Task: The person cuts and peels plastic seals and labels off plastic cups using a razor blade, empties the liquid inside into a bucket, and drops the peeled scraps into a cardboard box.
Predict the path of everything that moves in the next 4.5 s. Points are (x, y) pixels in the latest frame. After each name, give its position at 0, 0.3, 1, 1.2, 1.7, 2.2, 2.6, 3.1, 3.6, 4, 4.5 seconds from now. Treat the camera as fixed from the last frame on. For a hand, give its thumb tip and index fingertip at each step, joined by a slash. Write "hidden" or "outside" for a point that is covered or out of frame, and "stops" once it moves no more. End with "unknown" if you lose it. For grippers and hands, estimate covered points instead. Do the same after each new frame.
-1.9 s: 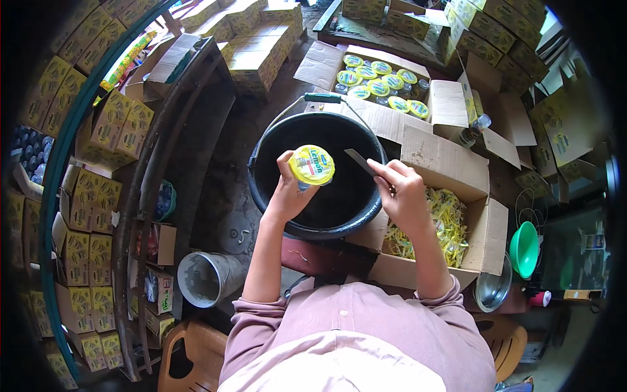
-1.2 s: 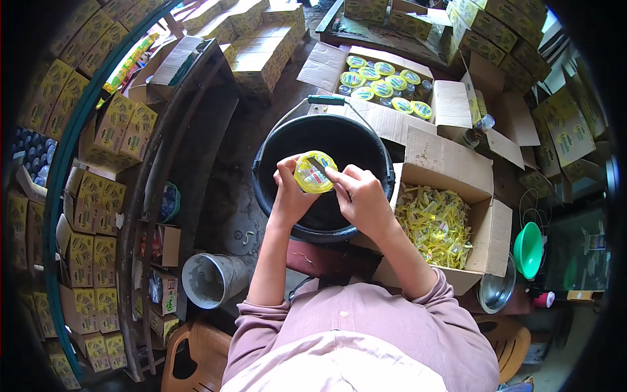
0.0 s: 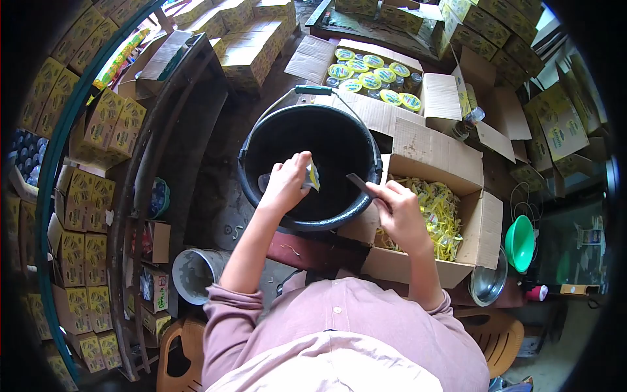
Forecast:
clear plastic cup with yellow rim: (292, 179) (290, 179) (291, 177) (292, 177) (293, 176) (301, 203) (302, 202) (306, 192) (303, 205) (321, 161) (317, 176)
metal razor blade: (361, 185) (374, 195) (379, 198) (379, 199) (382, 196) (387, 192) (403, 183) (413, 178) (408, 180) (394, 171) (339, 166)
yellow printed cup seal: (313, 174) (312, 186) (312, 184) (314, 184) (315, 179) (312, 205) (312, 205) (317, 194) (312, 205) (331, 155) (320, 171)
left hand: (306, 187)/(309, 156) (298, 190)/(313, 166) (301, 187)/(314, 166) (303, 186)/(314, 166) (303, 182)/(313, 159) (307, 212)/(299, 197) (304, 213)/(301, 196) (308, 215)/(301, 201) (301, 223)/(294, 209) (331, 176)/(323, 142) (331, 191)/(315, 155)
right hand: (379, 202)/(370, 187) (389, 213)/(384, 197) (391, 218)/(390, 198) (389, 218)/(390, 199) (392, 217)/(393, 199) (397, 213)/(397, 195) (403, 205)/(409, 187) (410, 199)/(417, 180) (405, 199)/(412, 179) (391, 190)/(400, 171) (364, 173)/(353, 165)

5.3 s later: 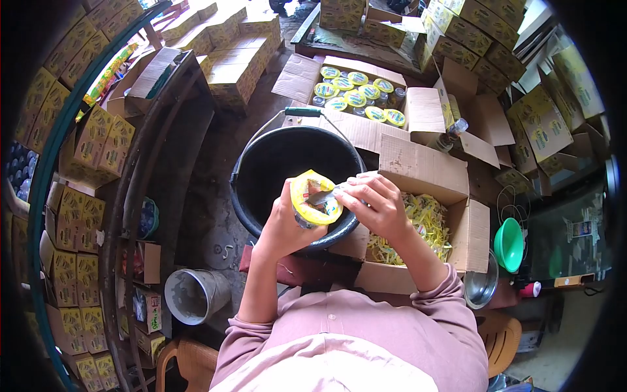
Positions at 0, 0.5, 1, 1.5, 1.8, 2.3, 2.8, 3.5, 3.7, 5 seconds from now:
clear plastic cup with yellow rim: (313, 204) (317, 206) (315, 214) (319, 199) (319, 191) (321, 198) (325, 205) (326, 197) (327, 197) (320, 251)
metal razor blade: (324, 196) (334, 193) (332, 194) (344, 173) (342, 177) (341, 186) (345, 183) (362, 166) (362, 166) (348, 188)
yellow printed cup seal: (316, 198) (320, 199) (323, 201) (327, 185) (319, 190) (322, 197) (325, 202) (329, 188) (329, 188) (334, 236)
left hand: (325, 222)/(309, 185) (326, 225)/(320, 186) (321, 231)/(333, 194) (331, 211)/(324, 174) (342, 199)/(316, 170) (340, 211)/(322, 180) (336, 232)/(335, 191) (335, 218)/(328, 179) (345, 210)/(330, 178) (294, 260)/(339, 259)
right hand: (346, 205)/(340, 196) (349, 195)/(342, 170) (347, 192)/(337, 171) (351, 180)/(342, 159) (346, 185)/(339, 161) (349, 190)/(342, 170) (346, 197)/(338, 177) (351, 186)/(346, 163) (351, 184)/(344, 159) (338, 225)/(335, 219)

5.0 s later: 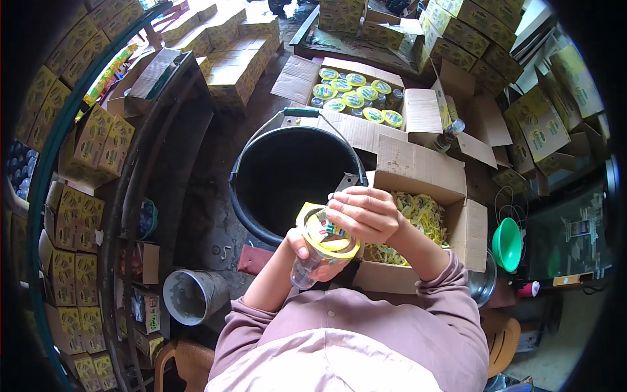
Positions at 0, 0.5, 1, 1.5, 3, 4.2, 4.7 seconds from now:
clear plastic cup with yellow rim: (318, 247) (318, 216) (313, 185) (315, 178) (315, 190) (318, 196) (325, 204)
metal razor blade: (346, 185) (414, 192) (418, 236) (423, 191) (348, 188) (348, 182) (348, 176)
yellow printed cup seal: (332, 232) (409, 191) (406, 230) (408, 227) hidden hidden hidden
left hand: (293, 255)/(337, 255) (322, 249)/(342, 209) (335, 203)/(313, 159) (330, 197)/(301, 161) (343, 206)/(304, 174) (339, 219)/(313, 177) (348, 230)/(326, 178)
right hand: (336, 221)/(332, 215) (426, 185)/(423, 181) (428, 245)/(419, 226) (419, 197)/(424, 185) (349, 197)/(353, 190) (354, 192)/(355, 181) (356, 190)/(355, 179)

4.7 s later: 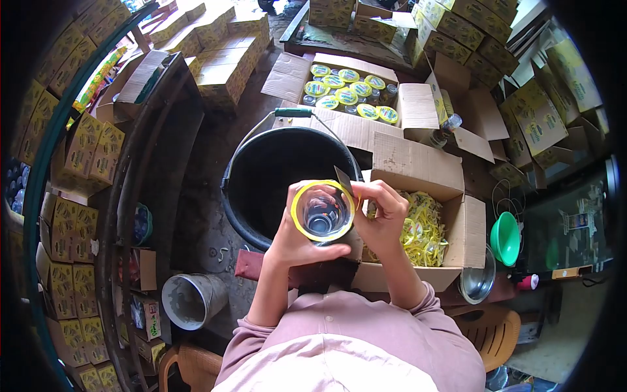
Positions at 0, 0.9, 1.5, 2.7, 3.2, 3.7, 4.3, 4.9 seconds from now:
clear plastic cup with yellow rim: (321, 213) (308, 202) (314, 206) (328, 216) (328, 212) (282, 198) (252, 190) (261, 186)
metal razor blade: (345, 182) (348, 201) (347, 196) (355, 190) (368, 206) (409, 198) (378, 214) (392, 208)
left hand: (346, 238)/(321, 185) (336, 222)/(298, 184) (345, 228)/(302, 187) (351, 238)/(337, 190) (355, 239)/(335, 187) (294, 216)/(275, 174) (259, 204)/(240, 175) (271, 198)/(249, 168)
right hand: (353, 196)/(352, 185) (346, 213)/(368, 194) (347, 207)/(364, 192) (356, 202)/(373, 178) (364, 217)/(385, 207) (403, 206)/(422, 192) (374, 221)/(385, 208) (389, 212)/(400, 202)

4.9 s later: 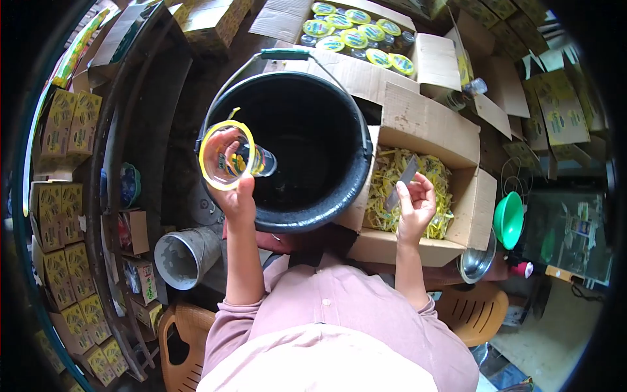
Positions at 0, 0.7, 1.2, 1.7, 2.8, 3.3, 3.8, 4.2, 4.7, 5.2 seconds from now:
clear plastic cup with yellow rim: (236, 158) (284, 233) (280, 191) (279, 191) (278, 190) (274, 188) (275, 185) (277, 186) (282, 185) (282, 183)
metal razor blade: (404, 180) (431, 216) (364, 205) (363, 205) hidden hidden hidden (364, 217) stops
left hand: (248, 178)/(221, 132) (314, 262)/(243, 198) (316, 201)/(265, 174) (313, 201)/(265, 173) (313, 202)/(263, 172) (309, 199)/(261, 171) (309, 196)/(261, 169) (309, 196)/(265, 167) (310, 194)/(270, 166) (307, 193)/(269, 163)
right hand: (400, 185)/(414, 174) (427, 223)/(446, 204) (358, 210)/(372, 192) (358, 211)/(377, 191) (327, 160)/(317, 144) (353, 144)/(326, 136) (323, 177)/(319, 160) (421, 210)/(414, 195) (409, 209)/(420, 184) (371, 215)/(373, 213)

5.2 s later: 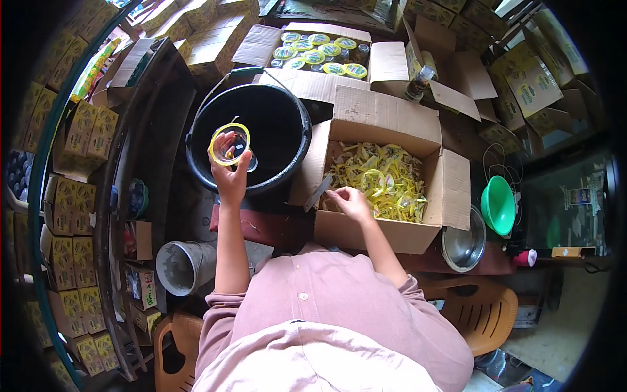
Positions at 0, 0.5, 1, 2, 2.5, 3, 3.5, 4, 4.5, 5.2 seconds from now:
clear plastic cup with yellow rim: (232, 146) (238, 150) (268, 151) (304, 149) (308, 144) (318, 153) (322, 158) (320, 161) (336, 171) (342, 173)
metal razor blade: (318, 193) (335, 177) (319, 132) (334, 111) (346, 134) (351, 121) (350, 126) (346, 138) (352, 144) (376, 147)
left hand: (249, 151)/(225, 134) (264, 159)/(230, 134) (303, 168)/(257, 126) (332, 170)/(298, 122) (333, 170)/(302, 117) (338, 178)/(314, 124) (333, 186)/(325, 135) (340, 184)/(327, 134) (349, 193)/(343, 144) (355, 201)/(358, 154)
right hand: (328, 193)/(335, 196) (338, 175)/(340, 176) (320, 151)/(329, 143) (330, 138)/(341, 131) (346, 153)/(353, 148) (349, 147)/(357, 138) (352, 150)/(357, 143) (361, 153)/(360, 147) (369, 157)/(368, 152) (373, 163)/(380, 159)

